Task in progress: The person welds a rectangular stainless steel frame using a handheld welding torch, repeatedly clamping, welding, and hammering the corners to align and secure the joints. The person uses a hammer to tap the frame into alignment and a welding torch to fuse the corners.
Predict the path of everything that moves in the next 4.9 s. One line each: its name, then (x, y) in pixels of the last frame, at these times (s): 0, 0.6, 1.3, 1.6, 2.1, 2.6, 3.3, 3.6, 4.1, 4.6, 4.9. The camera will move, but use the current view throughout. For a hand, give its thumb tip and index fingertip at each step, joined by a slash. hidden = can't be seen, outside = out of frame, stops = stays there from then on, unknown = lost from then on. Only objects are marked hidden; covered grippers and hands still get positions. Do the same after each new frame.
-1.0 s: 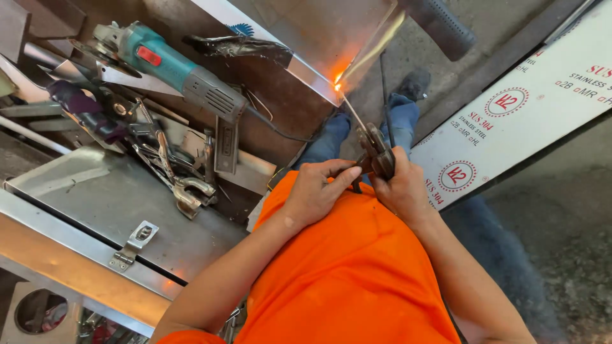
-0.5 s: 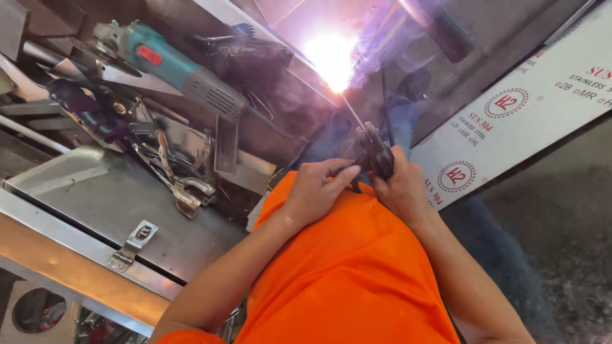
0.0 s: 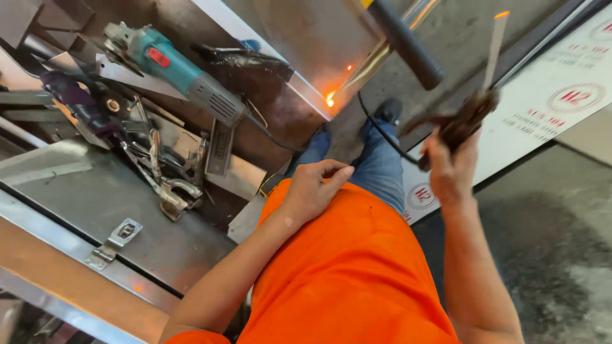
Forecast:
black welding electrode holder with rod: (464, 122) outside outside stops
small steel hammer with wooden handle: hidden outside outside outside (361, 69) (355, 101) (352, 107) (347, 101) (329, 130) (340, 133) (339, 126)
left hand: (350, 171)/(347, 169) (403, 138)/(394, 138) (412, 117)/(403, 123) (385, 84)/(395, 95) (366, 63)/(377, 64) (365, 64)/(386, 63) (367, 70)/(378, 65) (367, 69)/(378, 65) (366, 68)/(388, 66) stops
right hand: (432, 136)/(445, 125) outside outside outside (375, 23)/outside (361, 69)/(366, 39) (359, 69)/(364, 40) (357, 66)/(363, 33) (339, 90)/(336, 62) (341, 87)/(338, 64) (341, 75)/(338, 57)

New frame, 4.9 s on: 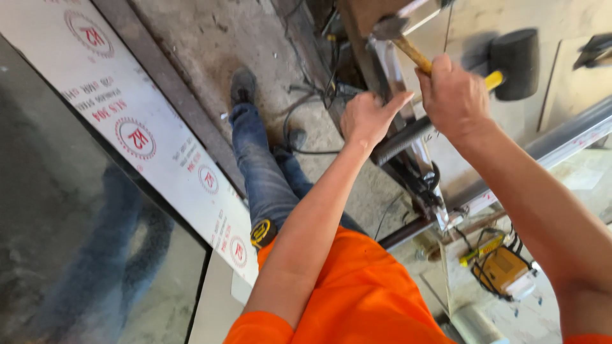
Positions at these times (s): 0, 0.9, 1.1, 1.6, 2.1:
small steel hammer with wooden handle: (412, 53) (430, 55) (426, 58) (423, 49) (431, 71)

